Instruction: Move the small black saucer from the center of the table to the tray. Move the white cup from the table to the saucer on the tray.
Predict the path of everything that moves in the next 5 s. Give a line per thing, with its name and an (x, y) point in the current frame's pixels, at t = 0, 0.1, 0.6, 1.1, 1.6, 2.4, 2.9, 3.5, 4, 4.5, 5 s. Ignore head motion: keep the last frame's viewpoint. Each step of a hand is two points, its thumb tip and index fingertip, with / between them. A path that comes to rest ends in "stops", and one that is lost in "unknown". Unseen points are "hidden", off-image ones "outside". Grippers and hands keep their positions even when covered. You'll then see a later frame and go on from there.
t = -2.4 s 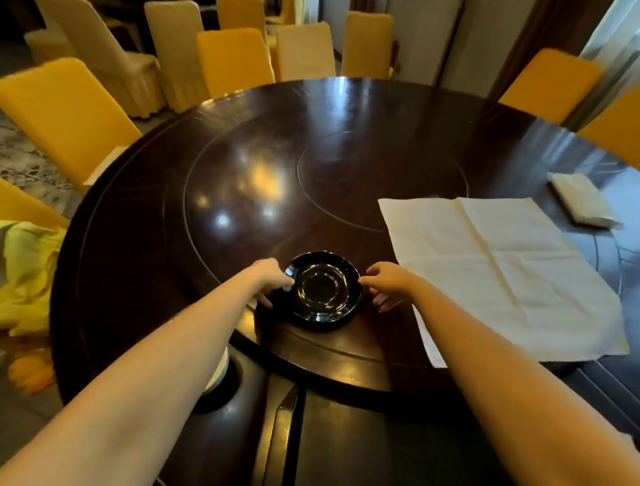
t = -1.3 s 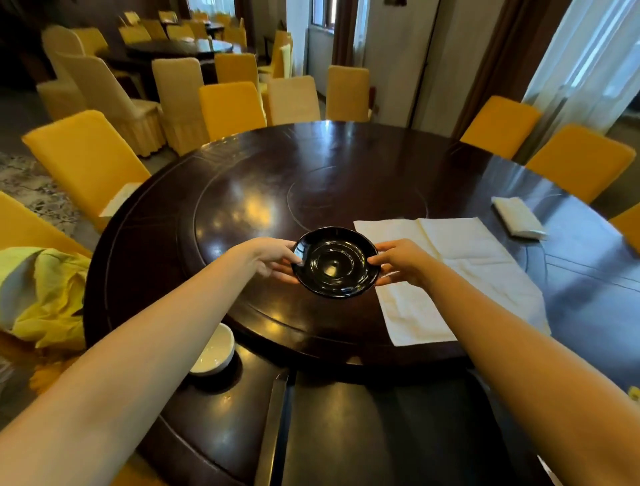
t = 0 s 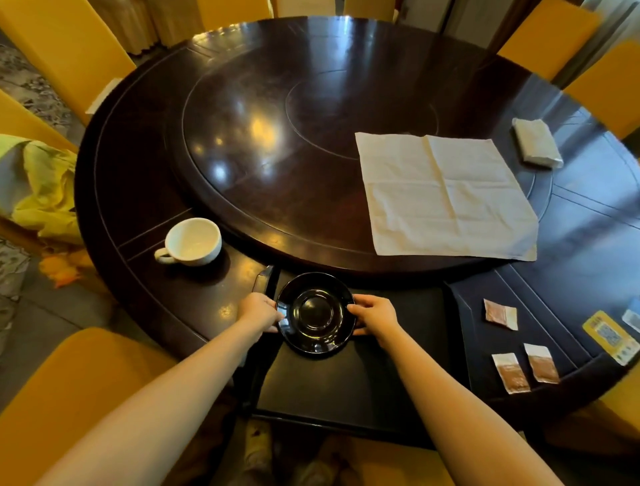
white cup: (193, 243) (193, 243) (193, 243) (193, 243) (193, 243) (198, 228) (278, 204) (324, 295) stops
left hand: (282, 317)/(282, 313) (283, 318)/(280, 314) (280, 306)/(275, 303) (176, 247)/(181, 239) (176, 273)/(165, 221) (192, 256)/(189, 216) (260, 230)/(277, 186) (308, 322)/(317, 274) (307, 331)/(311, 281) (296, 282)/(310, 255) (378, 254)/(383, 240)
right hand: (348, 308)/(347, 297) (347, 309)/(346, 298) (345, 309)/(347, 298) (276, 256)/(270, 241) (218, 264)/(211, 210) (212, 251)/(213, 208) (289, 238)/(298, 189) (330, 328)/(337, 280) (326, 335)/(333, 285) (349, 319)/(347, 286) (417, 251)/(420, 253)

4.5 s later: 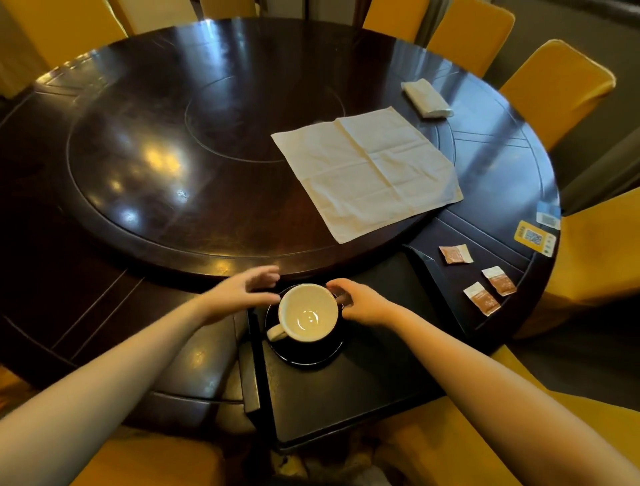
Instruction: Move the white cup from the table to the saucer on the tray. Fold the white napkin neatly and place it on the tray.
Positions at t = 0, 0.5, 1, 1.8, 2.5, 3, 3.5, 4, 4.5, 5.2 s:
white cloth napkin: (370, 170) (367, 169) (367, 173) (303, 212) (290, 226) (296, 186) (271, 145) (290, 214) (288, 216) (297, 224)
left hand: (280, 302)/(281, 270) (341, 243)/(339, 229) (335, 237)/(335, 235) (238, 218)/(244, 216) (250, 233)/(246, 241) (205, 129)/(207, 125) (165, 43)/(175, 43) (216, 254)/(222, 243) (215, 244)/(206, 234) (211, 242)/(204, 229)
right hand: (340, 314)/(325, 284) (373, 228)/(375, 228) (365, 223)/(363, 221) (265, 243)/(272, 251) (294, 186)/(294, 189) (325, 124)/(340, 129) (375, 91)/(376, 97) (386, 212)/(377, 206) (387, 204)/(385, 202) (396, 217)/(397, 227)

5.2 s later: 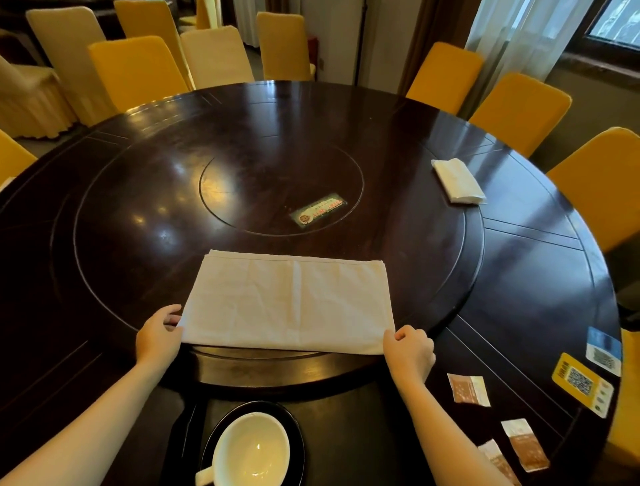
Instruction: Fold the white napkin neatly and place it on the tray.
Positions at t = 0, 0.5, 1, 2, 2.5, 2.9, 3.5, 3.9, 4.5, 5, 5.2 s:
white cloth napkin: (291, 302) (295, 302) (297, 301) (295, 305) (293, 304) (290, 301) (293, 303) (291, 301) (277, 301) (257, 292) (248, 296)
left hand: (178, 326)/(176, 308) (184, 322)/(186, 306) (188, 317)/(191, 302) (245, 281)/(234, 262) (254, 269)/(249, 250) (268, 290)/(267, 267) (222, 301)/(206, 279) (326, 322)/(327, 294) (310, 275)/(317, 274) (250, 256)/(255, 259) (248, 267)/(253, 256)
right hand: (394, 330)/(392, 345) (396, 334)/(396, 348) (397, 335)/(396, 350) (361, 268)/(374, 252) (339, 281)/(352, 263) (305, 292)/(320, 270) (364, 316)/(383, 295) (397, 341)/(414, 333) (339, 295)/(338, 299) (233, 297)/(230, 302) (309, 275)/(305, 273)

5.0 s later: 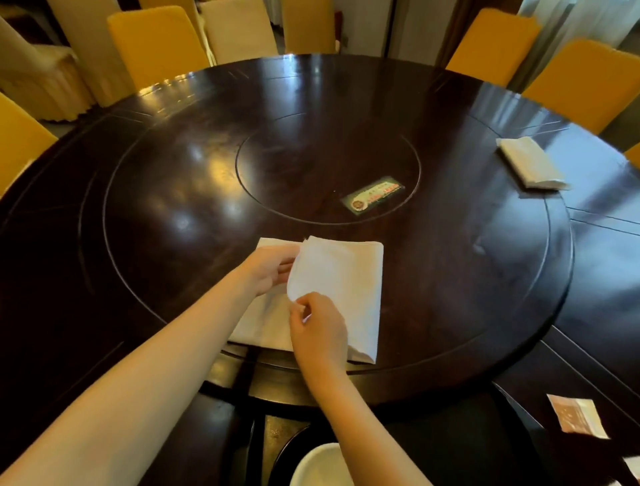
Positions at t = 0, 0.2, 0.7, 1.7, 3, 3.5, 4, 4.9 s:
white cloth napkin: (320, 291) (319, 298) (363, 299) (358, 244) (350, 259) stops
left hand: (308, 248)/(312, 252) (309, 261)/(314, 248) (283, 339)/(297, 333) (263, 186)/(265, 192) (238, 282)/(245, 266) (313, 237)/(308, 212) (288, 246)/(268, 226) (231, 263)/(235, 264)
right hand: (296, 298)/(291, 304) (396, 274)/(393, 272) (498, 351)/(492, 341) (471, 204)/(464, 205) (457, 277)/(453, 277) (349, 233)/(353, 216) (413, 252)/(428, 235) (411, 289)/(407, 287)

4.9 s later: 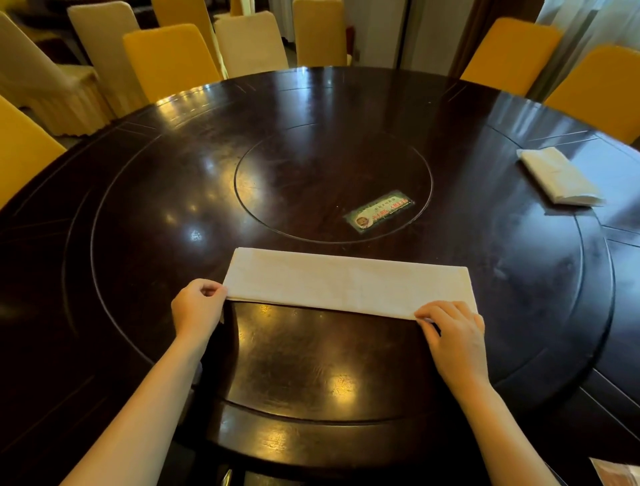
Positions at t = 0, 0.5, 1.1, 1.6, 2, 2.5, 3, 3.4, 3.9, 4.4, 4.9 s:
white cloth napkin: (348, 284) (349, 284) (346, 287) (347, 286) (346, 284) (326, 283) (293, 274) (284, 274) (279, 273) (285, 278) (290, 279)
left hand: (220, 286)/(223, 287) (222, 294)/(219, 292) (296, 270)/(281, 245) (280, 273)/(251, 250) (381, 298)/(377, 270) (365, 256)/(377, 261) (255, 249)/(256, 255) (245, 250)/(250, 245) (240, 260)/(231, 231) (245, 278)/(240, 247) (260, 256)/(263, 230)
right hand: (421, 321)/(416, 319) (424, 321)/(420, 319) (322, 276)/(330, 251) (433, 278)/(443, 255) (465, 295)/(481, 284) (407, 254)/(408, 269) (235, 262)/(244, 242) (232, 286)/(235, 284) (321, 304)/(335, 277) (337, 312)/(335, 296) (317, 265)/(322, 255)

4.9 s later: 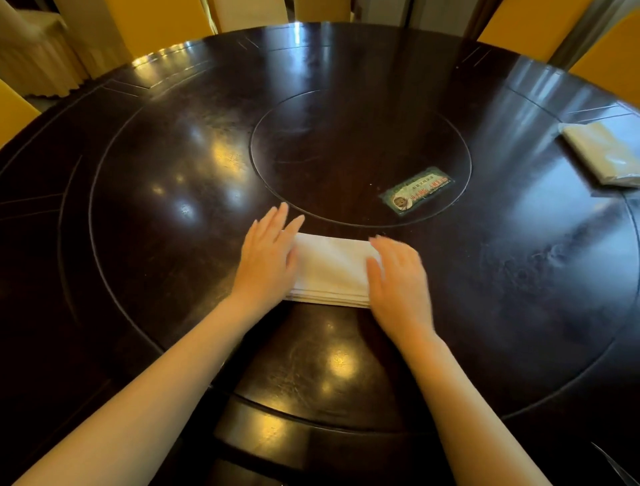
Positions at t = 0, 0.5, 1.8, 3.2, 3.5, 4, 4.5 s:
white cloth napkin: (333, 270) (330, 272) (323, 263) outside outside outside outside
left hand: (297, 243)/(298, 212) (308, 257)/(291, 225) (273, 302)/(278, 298) outside outside outside outside
right hand: (370, 255)/(368, 242) (358, 265)/(371, 236) (379, 283)/(383, 287) outside outside/(548, 480) outside outside

